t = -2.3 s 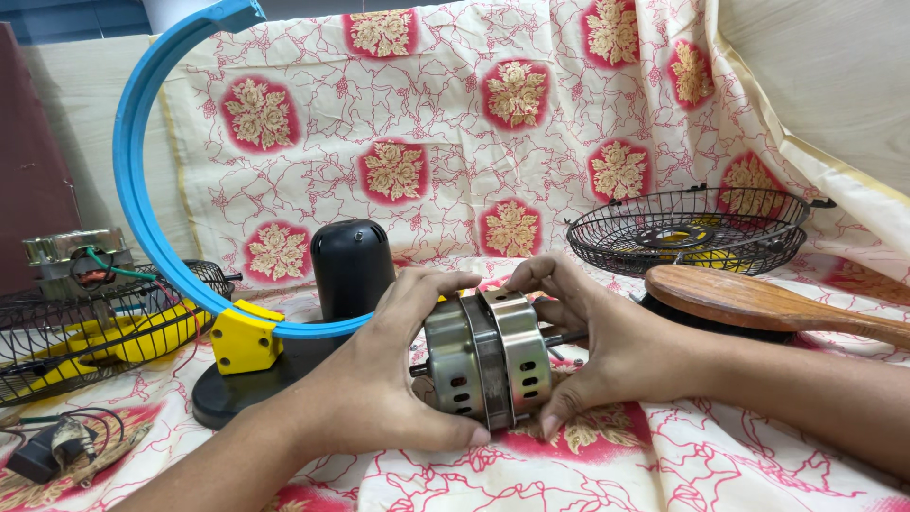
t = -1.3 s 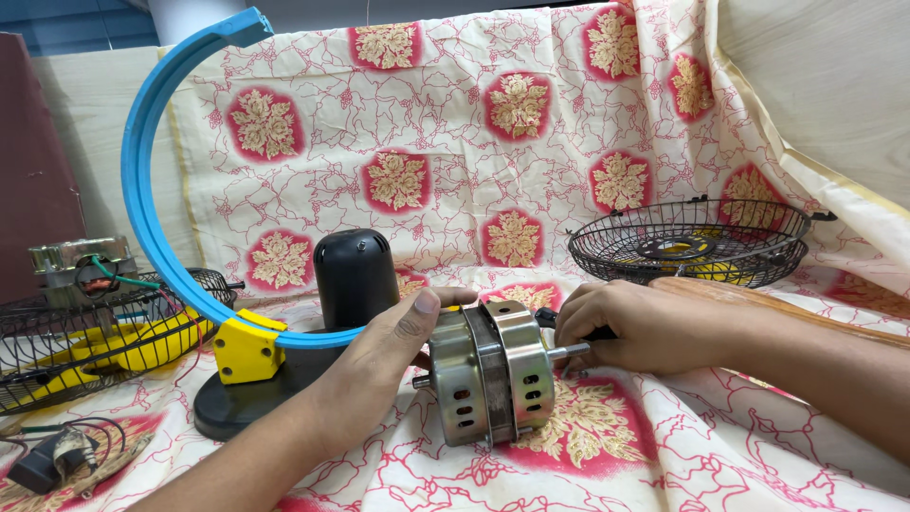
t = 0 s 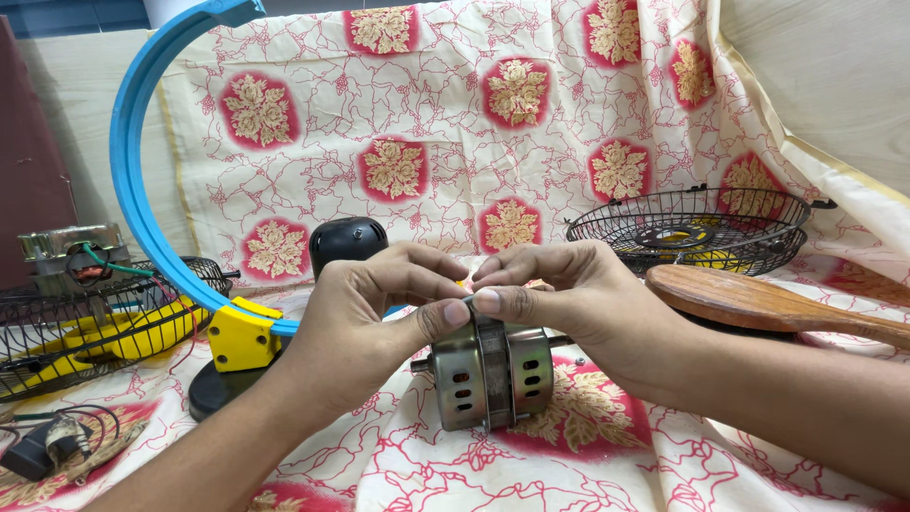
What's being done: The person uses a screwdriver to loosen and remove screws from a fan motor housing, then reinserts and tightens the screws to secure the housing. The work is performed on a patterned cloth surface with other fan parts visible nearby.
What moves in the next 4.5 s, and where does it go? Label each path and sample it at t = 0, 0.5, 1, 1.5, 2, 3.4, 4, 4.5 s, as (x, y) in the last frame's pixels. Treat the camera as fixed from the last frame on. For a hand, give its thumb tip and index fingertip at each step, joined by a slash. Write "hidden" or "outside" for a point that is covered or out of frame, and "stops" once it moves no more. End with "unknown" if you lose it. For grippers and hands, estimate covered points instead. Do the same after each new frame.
long silver screw: hidden (451, 345) (453, 349) (456, 350) (469, 342) (483, 341) (489, 338) (489, 337)
left hand: (464, 316)/(468, 306) (436, 385)/(423, 371) (434, 378)/(421, 366) (441, 386)/(430, 365) (455, 370)/(442, 349) (453, 344)/(484, 299) (467, 348)/(498, 306) (467, 344)/(500, 304)
right hand: (497, 298)/(481, 298) (541, 319)/(512, 319) (536, 335)/(508, 322) (538, 335)/(506, 322) (536, 337)/(508, 320) (590, 366)/(578, 350) (590, 365)/(589, 351) (572, 270)/(555, 263)

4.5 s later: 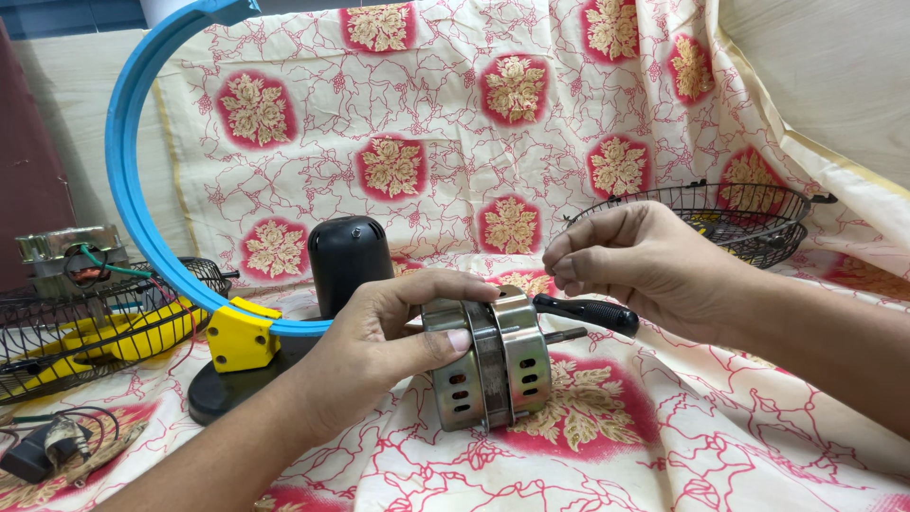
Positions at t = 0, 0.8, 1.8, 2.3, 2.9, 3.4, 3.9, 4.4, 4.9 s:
right hand: (569, 267)/(552, 260) (532, 346)/(515, 328) (528, 340)/(511, 328) (530, 329)/(525, 322) (530, 327)/(523, 328) (528, 327)/(523, 318) (528, 328)/(524, 322) (527, 326)/(516, 317) (523, 314)/(510, 302)

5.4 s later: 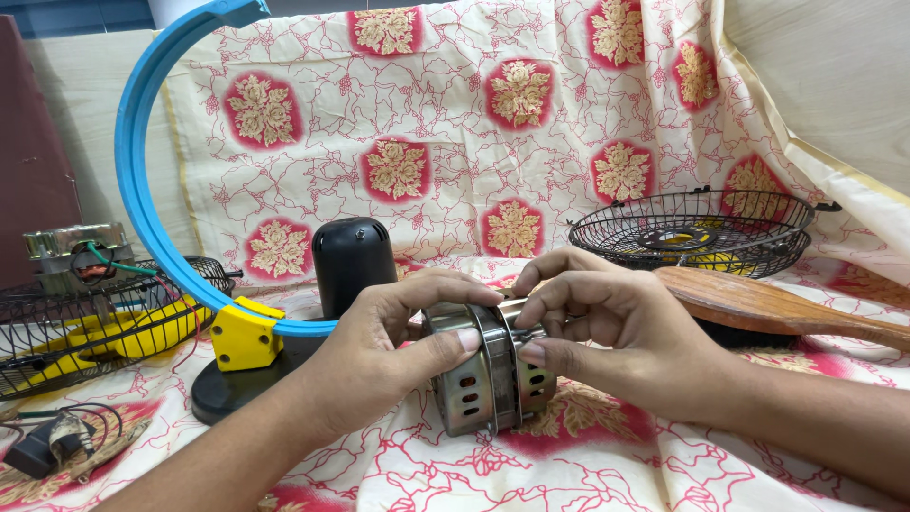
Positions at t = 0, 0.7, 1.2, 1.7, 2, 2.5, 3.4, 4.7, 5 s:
right hand: (537, 355)/(522, 335) (547, 342)/(539, 341) (535, 332)/(527, 330) (539, 333)/(536, 344) (544, 337)/(528, 337) (541, 339)/(527, 325) (541, 337)/(527, 328) (525, 307)/(509, 299) (517, 301)/(503, 303)

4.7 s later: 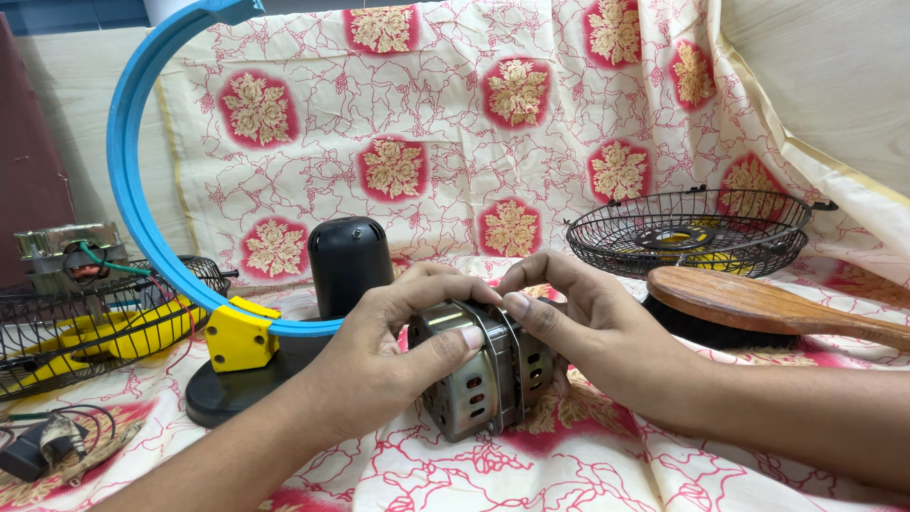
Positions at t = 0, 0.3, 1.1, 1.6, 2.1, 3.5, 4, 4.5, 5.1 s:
metal fan motor: (482, 366) (482, 366) (484, 365) (485, 366) (485, 366) (449, 372) (421, 328) (424, 344) (431, 342)
black-handled screwdriver: hidden hidden hidden hidden hidden hidden (564, 318) (588, 289) (599, 314)
left hand: (467, 344)/(491, 307) (465, 344)/(490, 308) (470, 342)/(491, 308) (470, 343)/(494, 306) (470, 346)/(491, 309) (483, 370)/(455, 301) (450, 292)/(417, 264) (466, 310)/(418, 279) (469, 309)/(427, 288)
right hand: (521, 306)/(505, 298) (513, 299)/(499, 301) (527, 307)/(509, 307) (530, 276)/(503, 294) (523, 290)/(499, 303) (526, 371)/(508, 340) (586, 348)/(594, 314) (646, 315)/(629, 302) (672, 348)/(646, 323)

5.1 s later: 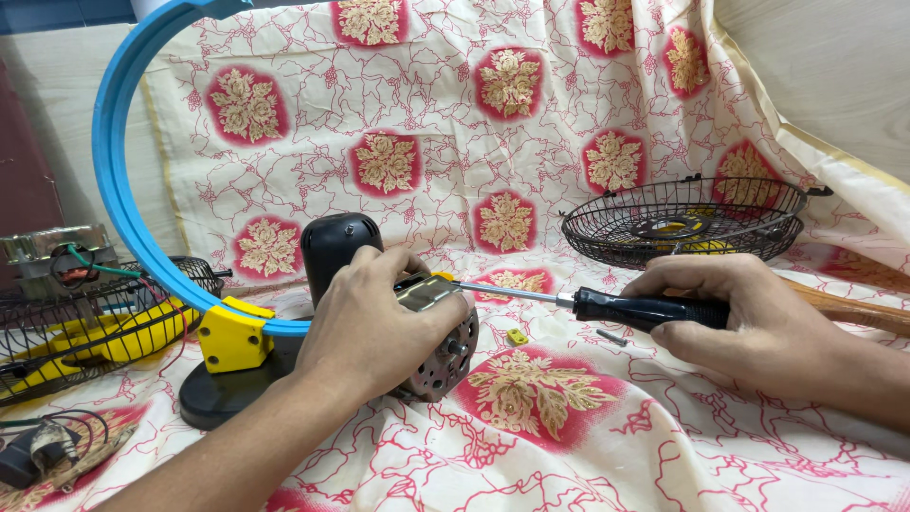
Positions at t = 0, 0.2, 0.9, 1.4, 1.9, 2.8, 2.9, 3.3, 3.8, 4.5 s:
black-handled screwdriver: (591, 304) (596, 306) (589, 299) (583, 306) (580, 297) (575, 307) (575, 308) (570, 306) stops
left hand: (459, 303)/(418, 283) (461, 301)/(416, 278) (460, 299)/(410, 281) (453, 305)/(405, 297) (456, 302)/(399, 286) (457, 309)/(401, 281) stops
right hand: (665, 336)/(639, 312) (677, 336)/(647, 307) (651, 336)/(627, 289) (644, 306)/(628, 299) (636, 313)/(635, 298) (628, 344)/(623, 293) (628, 343)/(624, 293) (624, 340)/(621, 294) (615, 289)/(626, 310) (619, 346)/(627, 298)

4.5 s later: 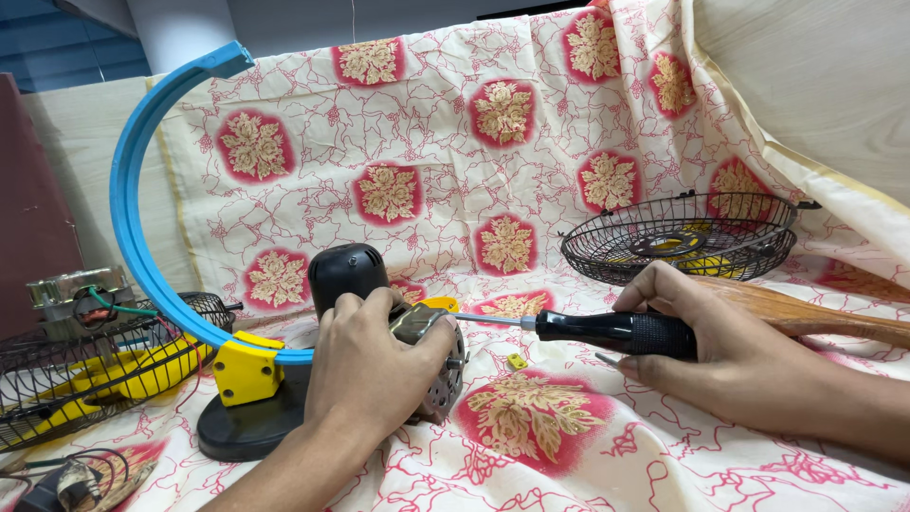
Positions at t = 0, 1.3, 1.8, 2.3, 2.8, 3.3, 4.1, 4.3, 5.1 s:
right hand: (617, 364)/(623, 316) (629, 333)/(630, 316) (618, 359)/(609, 319) (621, 351)/(613, 302) (625, 342)/(615, 303) (617, 340)/(612, 299) (621, 331)/(608, 303) (621, 333)/(617, 305) (617, 357)/(614, 307)

